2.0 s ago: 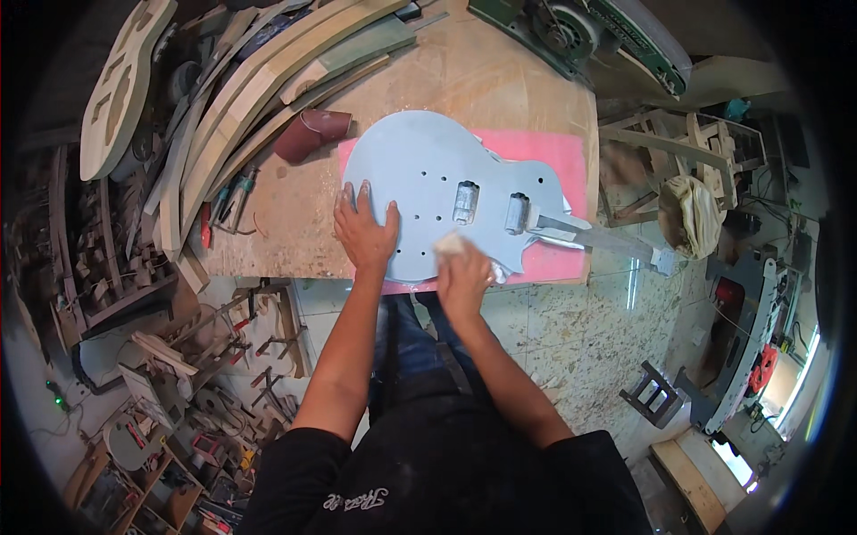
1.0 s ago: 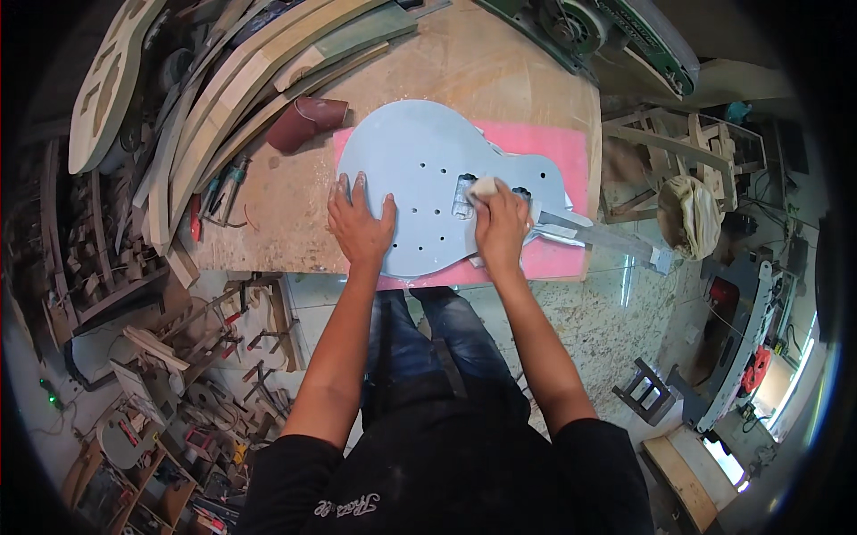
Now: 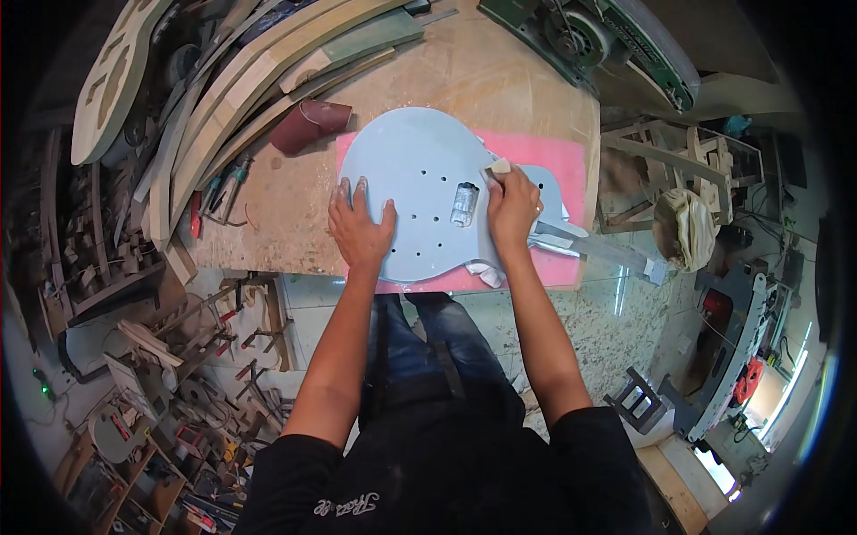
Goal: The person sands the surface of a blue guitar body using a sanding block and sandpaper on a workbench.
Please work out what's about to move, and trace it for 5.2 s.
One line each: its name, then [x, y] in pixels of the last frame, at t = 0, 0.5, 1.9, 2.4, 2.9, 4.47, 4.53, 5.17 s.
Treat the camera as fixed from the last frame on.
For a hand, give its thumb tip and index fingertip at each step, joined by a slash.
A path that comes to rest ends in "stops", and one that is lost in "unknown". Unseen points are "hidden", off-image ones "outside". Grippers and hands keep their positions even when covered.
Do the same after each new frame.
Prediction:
wooden sanding block: [499, 169] [494, 182] [548, 309] [561, 304] [567, 317] hidden hidden [426, 316]
gray sandpaper piece: hidden hidden [542, 313] [553, 309] [558, 323] hidden hidden [410, 305]
left hand: [387, 204]/[360, 180] [386, 205]/[359, 180] [447, 245]/[435, 201] [432, 243]/[400, 200] [356, 192]/[317, 175] [297, 245]/[283, 230] [286, 247]/[278, 230] [400, 303]/[393, 276]
right hand: [489, 196]/[494, 187] [486, 209]/[492, 198] [542, 313]/[548, 309] [557, 304]/[560, 300] [565, 318]/[566, 315] outside outside [420, 308]/[412, 297]

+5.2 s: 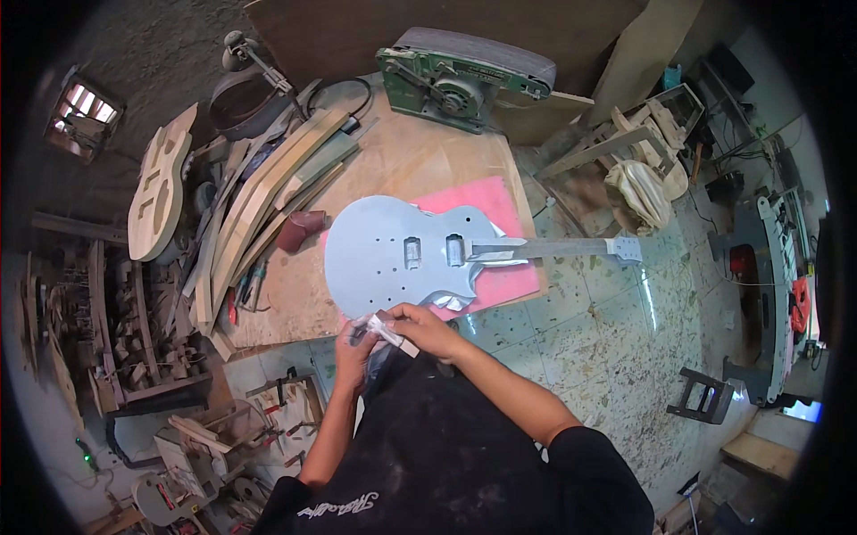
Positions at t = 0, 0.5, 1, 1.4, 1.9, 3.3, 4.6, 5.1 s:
wooden sanding block: [398, 337] [409, 322] [431, 286] [465, 268] [475, 279] [390, 221] [430, 243] [429, 240]
gray sandpaper piece: [383, 330] [395, 313] [402, 290] [460, 290] [468, 295] hidden hidden hidden
left hand: [376, 331]/[371, 315] [384, 321]/[378, 312] [407, 283]/[409, 271] [456, 287]/[448, 279] [481, 290]/[461, 282] [370, 257]/[336, 270] unknown
right hand: [385, 326]/[382, 323] [401, 296]/[390, 305] [427, 277]/[431, 267] [478, 288]/[471, 268] [492, 291]/[479, 273] [422, 228]/[399, 230] [444, 239]/[425, 244] [441, 238]/[424, 243]

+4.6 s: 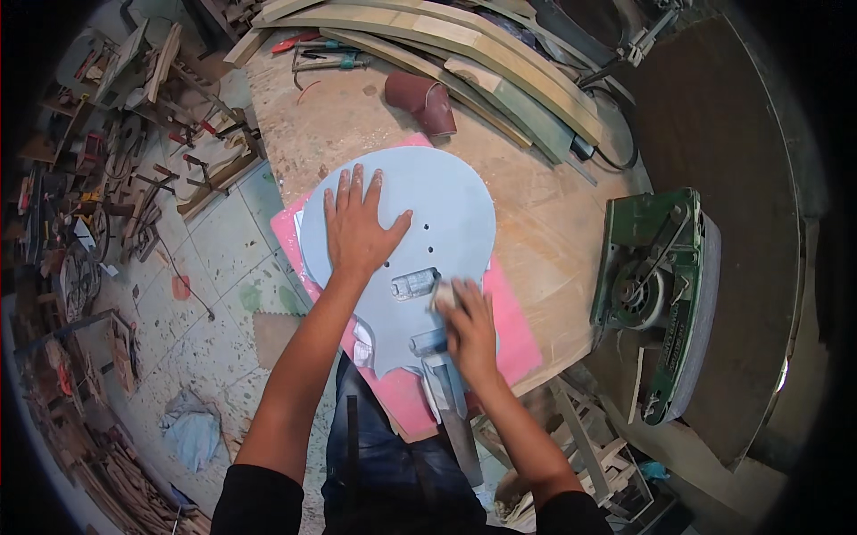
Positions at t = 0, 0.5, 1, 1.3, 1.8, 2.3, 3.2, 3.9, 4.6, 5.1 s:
wooden sanding block: [445, 297] [449, 293] [466, 242] [463, 289] [492, 239] [493, 241] [491, 238] [498, 191] [480, 228] [486, 187]
right hand: [453, 313]/[441, 293] [455, 309]/[443, 289] [464, 279]/[456, 260] [468, 302]/[461, 286] [485, 272]/[482, 253] [488, 278]/[484, 261] [488, 255]/[489, 244] [496, 223]/[494, 209] [472, 240]/[478, 233] [479, 208]/[485, 199]

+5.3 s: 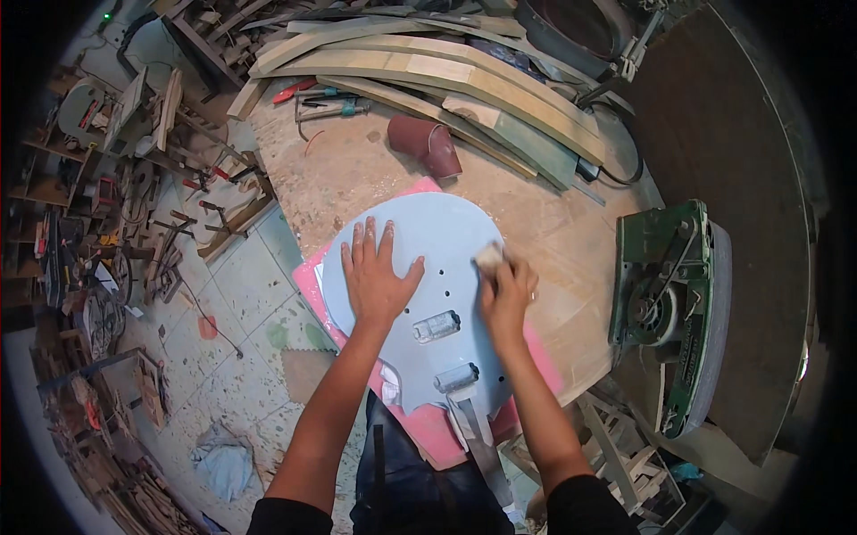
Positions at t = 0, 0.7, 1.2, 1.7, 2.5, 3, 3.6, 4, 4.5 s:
wooden sanding block: [490, 258] [494, 211] [481, 250] [470, 258] [496, 283] [507, 266] [527, 278] [516, 253] [508, 284]
right hand: [484, 269]/[491, 261] [490, 239]/[494, 228] [480, 260]/[487, 254] [470, 276]/[474, 263] [493, 291]/[498, 283] [503, 279]/[509, 271] [520, 286]/[534, 270] [508, 264]/[533, 244] [499, 282]/[523, 262]

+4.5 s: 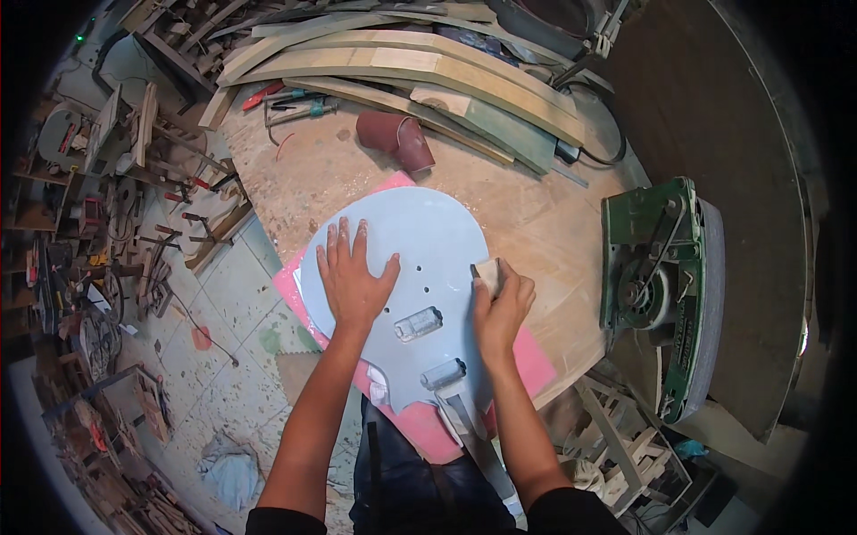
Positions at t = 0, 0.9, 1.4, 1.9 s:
wooden sanding block: [489, 274] [483, 244] [485, 213] [484, 246]
right hand: [480, 273]/[503, 251] [477, 257]/[498, 232] [479, 232]/[499, 205] [477, 254]/[501, 229]

